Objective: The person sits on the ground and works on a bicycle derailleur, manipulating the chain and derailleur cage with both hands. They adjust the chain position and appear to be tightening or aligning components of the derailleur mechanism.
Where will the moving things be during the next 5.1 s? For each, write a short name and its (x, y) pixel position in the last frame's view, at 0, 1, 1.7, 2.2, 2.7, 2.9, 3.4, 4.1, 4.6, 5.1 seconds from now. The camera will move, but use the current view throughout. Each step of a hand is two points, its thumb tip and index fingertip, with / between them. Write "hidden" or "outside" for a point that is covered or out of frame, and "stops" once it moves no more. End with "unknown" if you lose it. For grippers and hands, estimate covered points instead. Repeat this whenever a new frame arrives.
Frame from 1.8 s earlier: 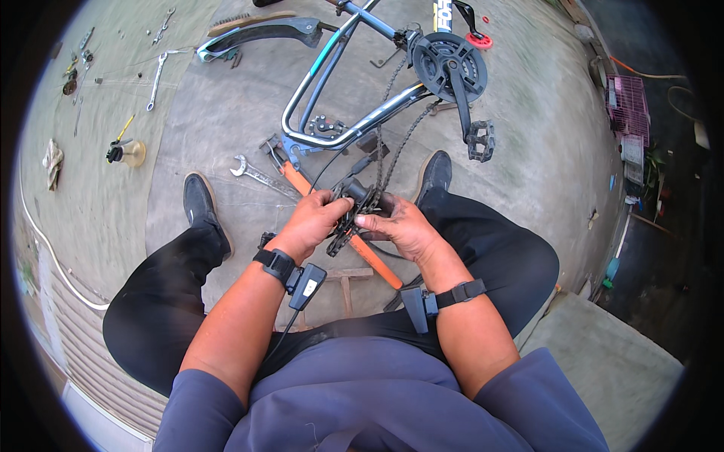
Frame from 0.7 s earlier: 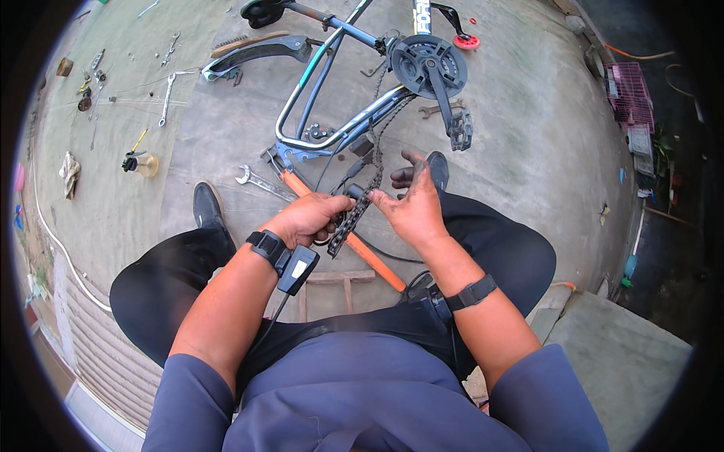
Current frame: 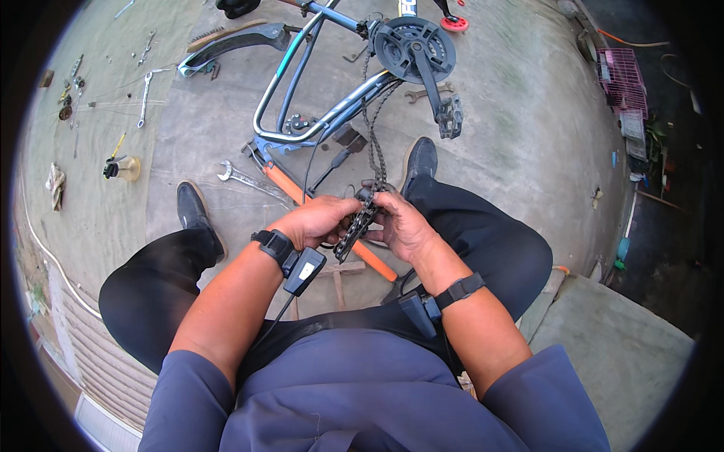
black rear derailleur: (360, 215) (367, 208) (374, 204) stops
left hand: (360, 204)/(358, 219) (358, 202)/(354, 211) (355, 198)/(350, 199) (359, 199)/(356, 192) (358, 207)/(357, 200) stops

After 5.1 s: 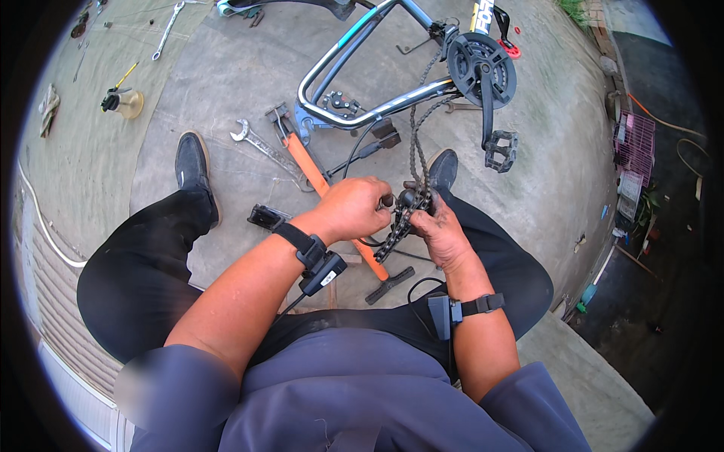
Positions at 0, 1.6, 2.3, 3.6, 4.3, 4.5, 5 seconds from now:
small silver nut: hidden hidden hidden (375, 134) (376, 124) (378, 130) (373, 157)
left hand: (383, 213)/(383, 204) (355, 181)/(364, 170) (350, 176)/(362, 166) (368, 125)/(376, 131) (358, 128)/(378, 103) (359, 136)/(382, 105) (350, 149)/(385, 145)

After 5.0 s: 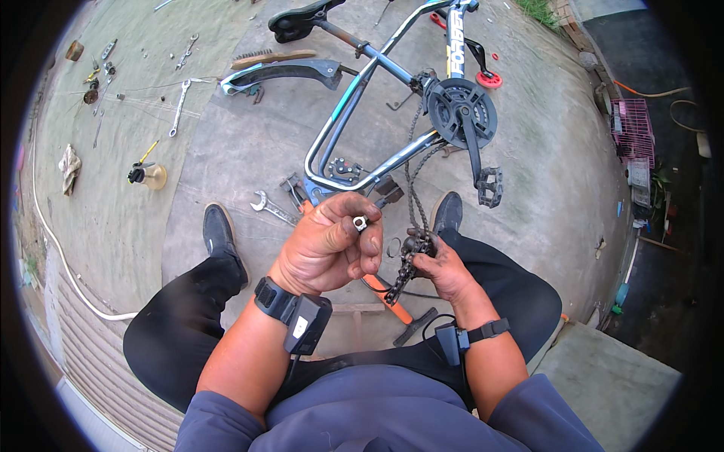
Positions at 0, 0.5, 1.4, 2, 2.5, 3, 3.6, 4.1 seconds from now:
small silver nut: (360, 224) (366, 223) (406, 248) (403, 255) (405, 254) hidden hidden (398, 253)
left hand: (340, 221)/(369, 212) (351, 225)/(372, 211) (404, 248)/(404, 239) (400, 258)/(398, 250) (399, 257)/(399, 252) (399, 259)/(398, 251) (398, 257)/(397, 252) (394, 256)/(393, 249)

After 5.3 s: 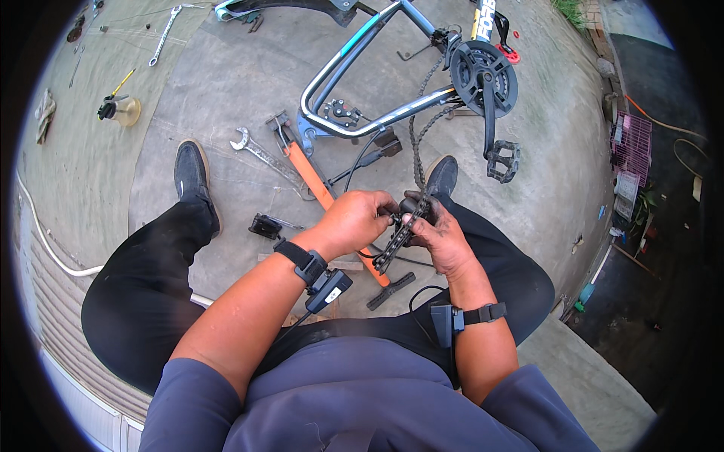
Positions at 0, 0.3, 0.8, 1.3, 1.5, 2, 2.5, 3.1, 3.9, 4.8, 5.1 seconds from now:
left hand: (385, 220)/(390, 208) (386, 221)/(389, 210) (388, 222)/(393, 214) (387, 219)/(390, 212) (388, 220)/(391, 212) (390, 220)/(390, 213) (391, 221)/(388, 215) (391, 222)/(385, 219) (387, 220)/(382, 217) (390, 221)/(389, 221) (397, 222)/(401, 221)
right hand: (406, 220)/(407, 198) (406, 220)/(408, 199) (408, 218)/(408, 197) (407, 216)/(407, 197) (407, 216)/(408, 196) (410, 215)/(408, 197) (409, 215)/(407, 197) (408, 216)/(407, 196) (407, 217)/(409, 195) (421, 219)/(421, 193) (426, 219)/(426, 188)

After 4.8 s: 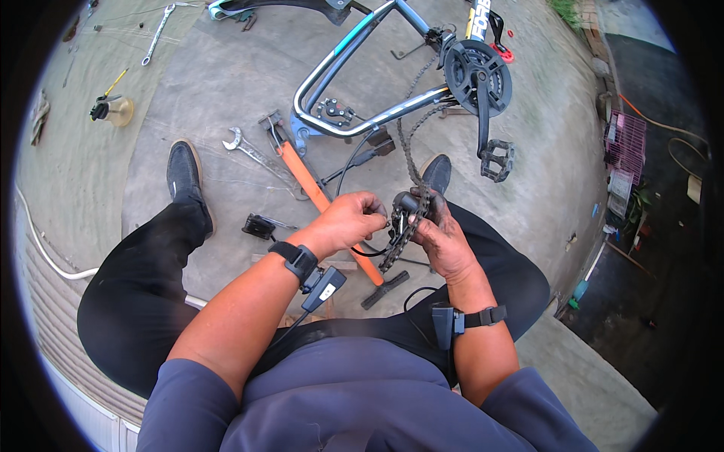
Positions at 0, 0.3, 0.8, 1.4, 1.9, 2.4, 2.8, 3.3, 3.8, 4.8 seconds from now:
black rear derailleur: (403, 215) (406, 215) (415, 218) (410, 234) (410, 236) (410, 235) (406, 233) (407, 226) (395, 212) (386, 199)
left hand: (384, 220)/(383, 221) (391, 222)/(395, 220) (401, 225)/(407, 220) (400, 230)/(408, 222) (402, 233)/(408, 226) (401, 231)/(404, 222) (398, 230)/(400, 221) (397, 227)/(396, 216) (342, 187)/(351, 175) (405, 224)/(407, 215)
right hand: (415, 219)/(415, 192) (420, 219)/(420, 188) (421, 222)/(438, 184) (416, 232)/(427, 207) (414, 239)/(425, 227) (414, 234)/(420, 228) (410, 234)/(415, 227) (410, 228)/(414, 220) (403, 216)/(402, 209) (390, 207)/(386, 200)

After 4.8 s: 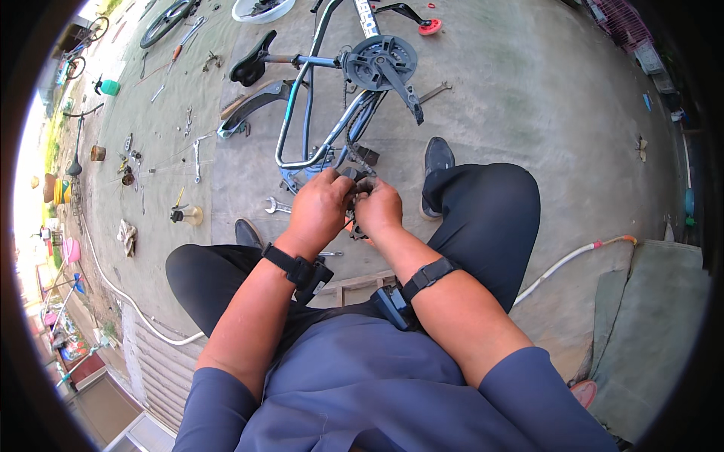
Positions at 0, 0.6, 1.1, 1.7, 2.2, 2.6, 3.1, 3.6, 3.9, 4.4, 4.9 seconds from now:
small silver nut: hidden hidden (303, 196) (305, 198) (310, 194) (308, 192) (292, 180) hidden hidden hidden hidden
left hand: (350, 194)/(349, 187) (342, 202)/(337, 194) (296, 211)/(300, 185) (295, 212)/(301, 177) (298, 205)/(310, 178) (297, 202)/(310, 179) (279, 188)/(294, 172) (332, 190)/(331, 180) (343, 200)/(343, 192) stops

